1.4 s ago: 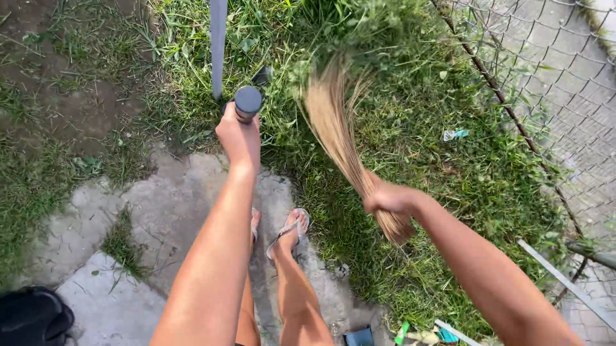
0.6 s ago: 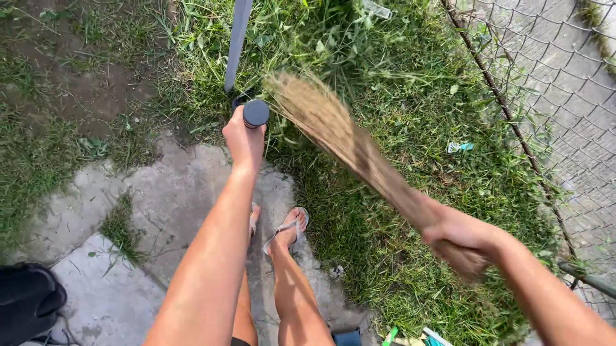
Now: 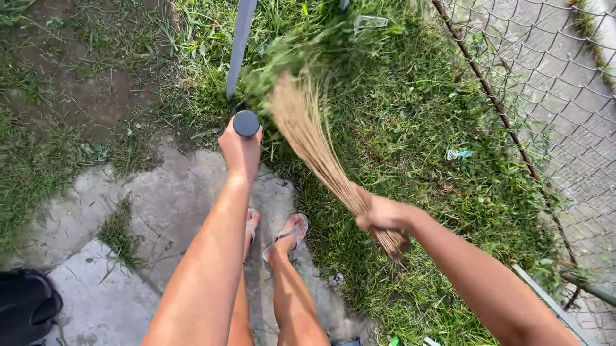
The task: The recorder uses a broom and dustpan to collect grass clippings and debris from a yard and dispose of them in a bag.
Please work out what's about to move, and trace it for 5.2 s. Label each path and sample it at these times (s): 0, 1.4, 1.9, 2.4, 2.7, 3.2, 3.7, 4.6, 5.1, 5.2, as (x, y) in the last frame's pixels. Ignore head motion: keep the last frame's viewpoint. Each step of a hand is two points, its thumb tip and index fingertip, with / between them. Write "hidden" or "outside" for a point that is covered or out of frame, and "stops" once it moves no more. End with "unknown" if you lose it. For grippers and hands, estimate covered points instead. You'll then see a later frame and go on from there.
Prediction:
straw stick broom: (325, 168) (272, 275) outside outside hidden hidden hidden hidden hidden hidden
black long-handled dustpan: (244, 115) (121, 222) outside outside outside hidden hidden hidden hidden hidden
bunch of grass clippings: (274, 72) (197, 136) outside outside outside hidden hidden outside outside outside
left hand: (258, 124)/(249, 118) (122, 241)/(115, 237) outside outside outside unknown
right hand: (364, 224)/(351, 177) outside/(306, 277) (2, 259)/(14, 150) outside unknown

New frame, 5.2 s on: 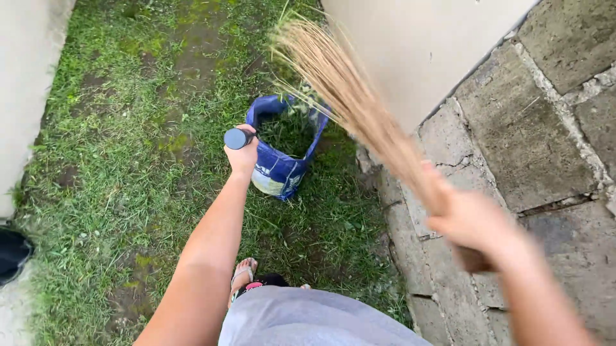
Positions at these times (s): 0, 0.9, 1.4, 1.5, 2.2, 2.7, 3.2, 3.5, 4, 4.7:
straw stick broom: (385, 144) (429, 175) (387, 215) (345, 216) outside outside outside outside outside outside
black long-handled dustpan: (245, 132) (248, 141) (114, 284) outside outside outside outside outside outside outside
left hand: (255, 138)/(252, 133) (261, 180)/(263, 170) (130, 300)/(116, 304) outside outside outside outside outside outside outside
right hand: (435, 229)/(429, 169) (493, 250)/(482, 188) (447, 292)/(436, 240) (422, 299)/(408, 241) outside outside outside outside outside outside

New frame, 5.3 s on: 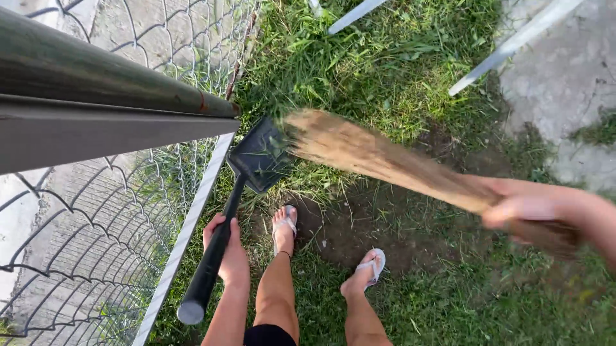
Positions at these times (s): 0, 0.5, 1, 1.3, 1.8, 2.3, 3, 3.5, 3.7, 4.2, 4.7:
straw stick broom: (424, 175) (342, 224) (346, 236) (415, 222) (352, 233) (319, 230) (314, 311) (273, 257) (290, 332) (285, 340) (295, 298)
black long-handled dustpan: (237, 190) (255, 188) (237, 208) (234, 211) (226, 220) (231, 241) (207, 303) (203, 311) (196, 322) outside outside
bunch of grass clippings: (289, 130) (303, 130) (287, 169) (289, 166) (240, 194) (252, 207) (234, 277) (223, 271) (201, 305) (240, 233) (240, 233)
left hand: (235, 220)/(224, 219) (262, 204)/(255, 200) (244, 231)/(238, 224) (244, 235)/(239, 231) (233, 229)/(226, 224) (225, 259)/(215, 257) (212, 317)/(206, 315) (208, 317)/(201, 316) (198, 330)/(191, 329) outside outside
right hand: (467, 227)/(452, 177) (379, 286)/(372, 233) (361, 298)/(361, 266) (453, 300)/(448, 240) (421, 290)/(394, 236) (365, 280)/(355, 232) outside/(342, 314) (299, 303)/(302, 266) outside/(315, 328) outside (303, 337)/(301, 313)

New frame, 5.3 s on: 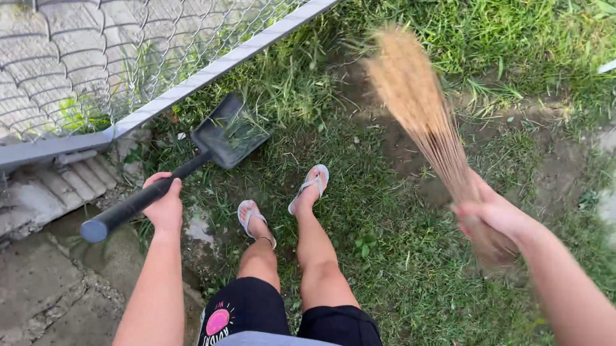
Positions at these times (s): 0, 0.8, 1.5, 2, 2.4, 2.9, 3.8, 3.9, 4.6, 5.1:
straw stick broom: (441, 149) (300, 126) (242, 163) (259, 166) (238, 233) (201, 243) (251, 223) (232, 193) (182, 231) (172, 199)
black long-handled dustpan: (202, 159) (178, 173) (157, 225) (153, 220) (153, 231) (152, 235) (170, 275) (170, 275) (183, 292) (183, 288)
bunch of grass clippings: (284, 96) (284, 96) (284, 96) (284, 96) (126, 206) (136, 210) (93, 275) (104, 277) stops
left hand: (184, 179)/(173, 174) (181, 180)/(171, 179) (157, 237)/(147, 237) (164, 227)/(156, 228) (165, 236)/(154, 237) (166, 241)/(156, 242) (177, 279)/(167, 281) (177, 280)/(168, 282) (192, 295)/(184, 301) (192, 288)/(183, 292)
right hand: (454, 215)/(459, 179) (310, 168)/(312, 154) (259, 206)/(268, 187) (270, 216)/(274, 180) (281, 271)/(257, 226) (240, 278)/(226, 233) (280, 267)/(277, 224) (260, 236)/(262, 214) (217, 252)/(219, 232) (210, 231)/(203, 203)

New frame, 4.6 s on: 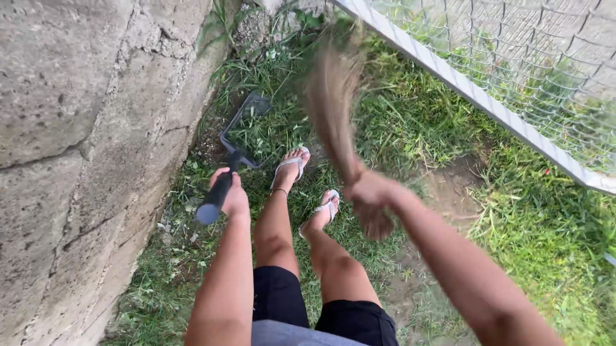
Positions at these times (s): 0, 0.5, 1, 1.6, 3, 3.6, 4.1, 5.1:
straw stick broom: (341, 144) (391, 130) (453, 225) (392, 240) (337, 150) (329, 260) (359, 201) (315, 284)
black long-handled dustpan: (235, 160) (235, 155) (234, 166) (225, 172) (200, 175) (202, 243) (231, 308) (209, 334)
bunch of grass clippings: (274, 111) (274, 111) (274, 111) (250, 159) (226, 133) (199, 199) (231, 231) (203, 301)
left hand: (236, 170)/(229, 166) (239, 163)/(232, 158) (231, 171)/(221, 168) (224, 179)/(214, 176) (215, 175)/(206, 173) (198, 262)/(186, 263) (231, 345)/outside (220, 327)/(213, 331)
right hand: (356, 195)/(356, 178) (395, 188)/(395, 158) (472, 300)/(469, 251) (414, 310)/(413, 252) (344, 205)/(345, 174) (376, 326)/(357, 259) (372, 238)/(386, 234) (360, 329)/(350, 285)

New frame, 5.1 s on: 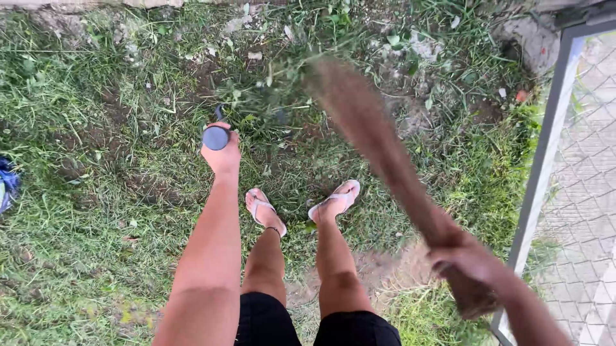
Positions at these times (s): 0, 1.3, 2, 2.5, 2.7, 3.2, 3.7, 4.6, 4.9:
straw stick broom: (399, 187) (351, 210) (285, 197) (324, 170) (246, 217) (211, 247) outside hidden outside
black long-handled dustpan: (218, 125) (206, 162) (205, 162) (205, 164) (198, 164) (123, 206) outside hidden outside
bunch of grass clippings: (265, 91) (208, 113) (200, 119) (197, 128) (183, 130) (115, 142) outside hidden outside
left hand: (233, 133)/(227, 128) (214, 155)/(206, 152) (213, 157)/(205, 152) (209, 157)/(202, 154) (203, 160)/(197, 157) (125, 218)/(108, 222) outside unknown
right hand: (423, 252)/(425, 217) (398, 291)/(393, 235) (317, 252)/(309, 206) (327, 216)/(326, 220) (259, 263)/(261, 241) (248, 320)/(234, 243) outside unknown

